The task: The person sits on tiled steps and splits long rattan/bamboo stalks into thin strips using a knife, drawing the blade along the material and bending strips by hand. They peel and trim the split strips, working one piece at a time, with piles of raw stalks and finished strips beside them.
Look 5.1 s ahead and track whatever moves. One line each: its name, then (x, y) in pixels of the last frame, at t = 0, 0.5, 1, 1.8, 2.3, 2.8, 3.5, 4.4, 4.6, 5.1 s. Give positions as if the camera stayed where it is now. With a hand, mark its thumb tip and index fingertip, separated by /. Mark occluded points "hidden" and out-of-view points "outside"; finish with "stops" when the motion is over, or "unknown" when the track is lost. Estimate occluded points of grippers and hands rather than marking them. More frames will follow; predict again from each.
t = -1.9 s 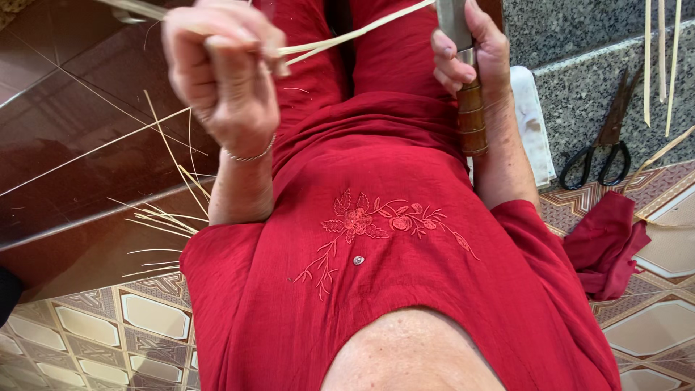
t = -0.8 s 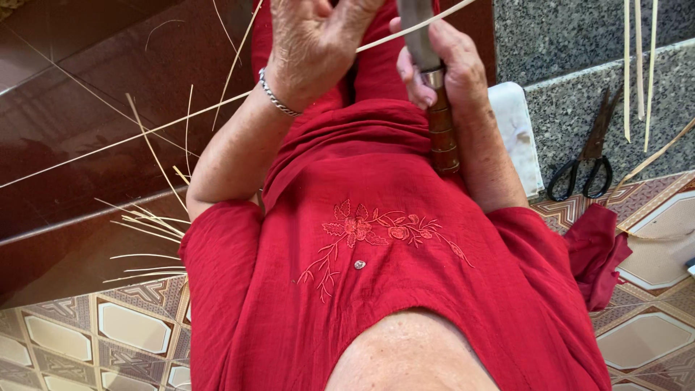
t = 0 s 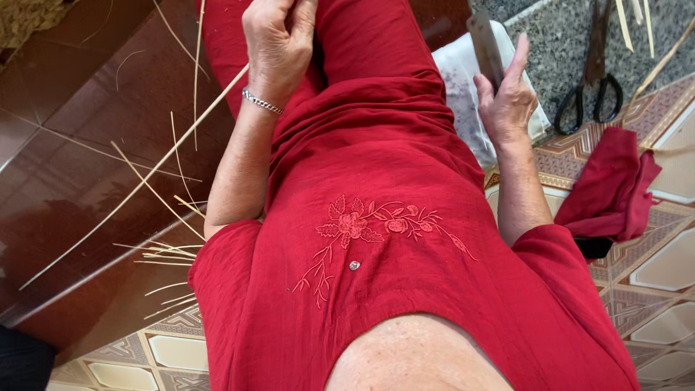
knife with wooden handle: (494, 74) (485, 69) (464, 57) stops
long split rattan strip: (248, 67) (355, 18) (346, 271) (154, 334) (174, 29) outside outside outside outside outside
left hand: outside/(309, 6) (353, 25)/(348, 16) (303, 253)/(293, 256) (174, 296)/(120, 298) (166, 39)/(146, 34) outside outside outside outside outside
right hand: (479, 79)/(529, 39) (456, 31)/(443, 10) (440, 267)/(390, 273) unknown

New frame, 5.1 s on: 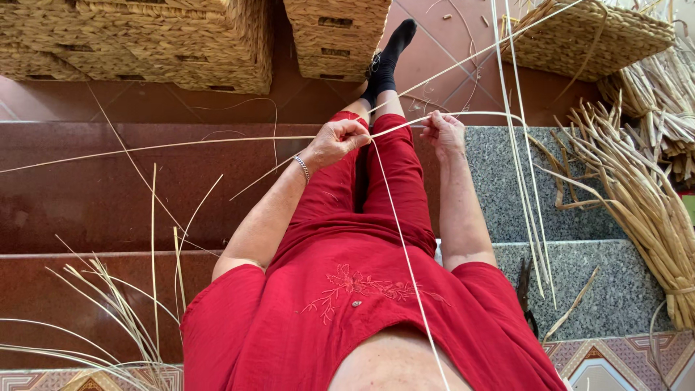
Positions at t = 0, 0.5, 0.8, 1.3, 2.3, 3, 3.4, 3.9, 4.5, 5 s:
long split rattan strip: (371, 136) (386, 116) (421, 199) (430, 376) (398, 206) (381, 160) (374, 159) (385, 155) (386, 154) (385, 141)
left hand: (371, 138)/(372, 136) (383, 118)/(382, 114) (401, 199)/(408, 189) (370, 333)/(395, 332) (397, 205)/(393, 192) (382, 163)/(379, 158) (375, 162)/(372, 159) (379, 158)/(369, 153) (381, 156)/(376, 152) (381, 143)/(380, 141)
right hand: (435, 95)/(428, 102) (421, 109)/(407, 114) (455, 187)/(435, 188) (457, 370)/(434, 358) (472, 99)/(459, 112) (476, 76)/(469, 84) (471, 85)/(466, 90) (413, 149)/(414, 145) (405, 143)/(397, 150) (418, 118)/(413, 122)

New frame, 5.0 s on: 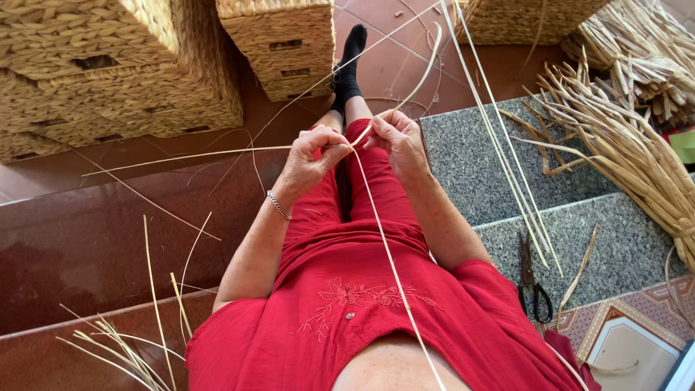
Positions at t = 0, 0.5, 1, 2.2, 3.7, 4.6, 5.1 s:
long split rattan strip: (352, 147) (338, 147) (326, 147) (365, 253) (335, 187) (312, 153) (319, 152)
left hand: (347, 149)/(346, 148) (334, 151)/(335, 149) (326, 146)/(326, 144) (358, 239)/(346, 226) (339, 193)/(323, 179) (311, 151)/(304, 149) (319, 153)/(306, 152)
right hand: (379, 118)/(376, 123) (383, 110)/(382, 114) (394, 107)/(394, 112) (420, 223)/(398, 232) (404, 59)/(387, 87) (415, 56)/(385, 64) (335, 142)/(325, 139)

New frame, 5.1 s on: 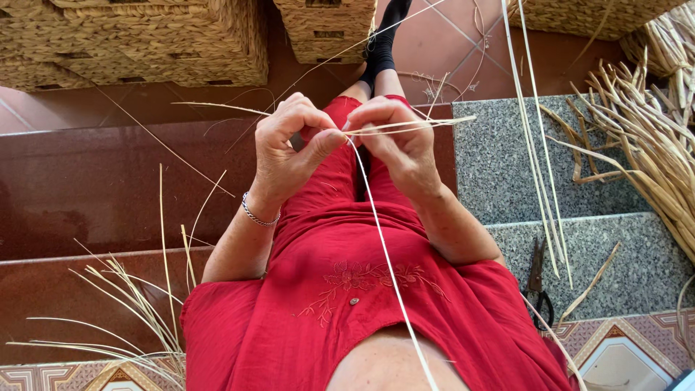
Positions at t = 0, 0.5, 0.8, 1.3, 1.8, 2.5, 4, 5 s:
long split rattan strip: (347, 134) (352, 132) (351, 121) (341, 129) (339, 131) (335, 128) (464, 301) (364, 188)
left hand: (348, 135)/(334, 132) (351, 135)/(342, 130) (350, 128)/(346, 125) (337, 133)/(338, 130) (335, 136)/(337, 134) (330, 131)/(333, 129) (344, 357)/(357, 335) (352, 189)/(342, 170)
right hand: (366, 126)/(355, 121) (381, 109)/(368, 121) (396, 88)/(382, 95) (405, 87)/(399, 95) (420, 89)/(413, 98) (409, 108)/(389, 106) (455, 331)/(433, 349) (484, 63)/(459, 87)

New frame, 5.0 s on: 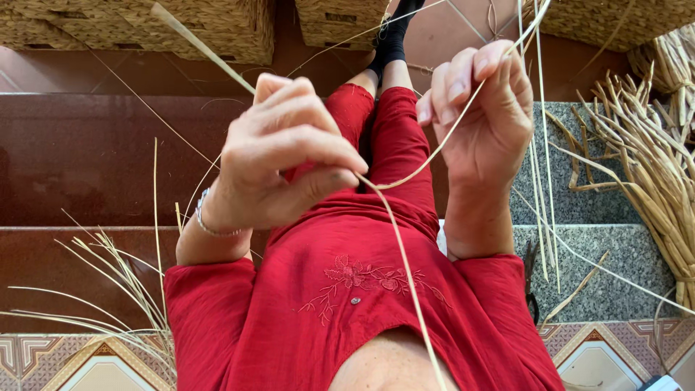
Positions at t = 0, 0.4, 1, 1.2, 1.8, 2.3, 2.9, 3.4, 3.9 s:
long split rattan strip: (375, 187) (361, 139) (357, 132) (374, 141) (361, 111) (363, 127) (359, 128) (363, 134) (357, 133)
left hand: (364, 188)/(355, 168) (353, 142)/(343, 133) (362, 136)/(345, 128) (371, 142)/(352, 129) (360, 118)/(357, 114) (359, 133)/(360, 131) (356, 133)/(356, 133) (348, 133)/(347, 138) (350, 135)/(354, 127)
right hand: (511, 63)/(482, 86) (517, 37)/(496, 48) (502, 126)/(448, 81) (401, 133)/(380, 117) (426, 71)/(410, 76) (431, 78)/(422, 82) (436, 108)/(410, 104) (389, 119)/(380, 122) (385, 112)/(379, 115)

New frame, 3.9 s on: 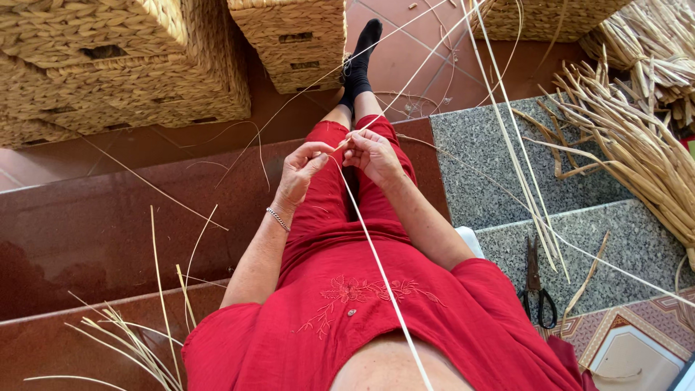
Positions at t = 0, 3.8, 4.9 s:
long split rattan strip: (332, 154) (341, 165) (325, 177)
left hand: (326, 158)/(328, 150) (343, 168)/(340, 162) (321, 184)/(324, 183)
right hand: (354, 131)/(349, 135) (404, 145)/(399, 151) (509, 301)/(521, 295)

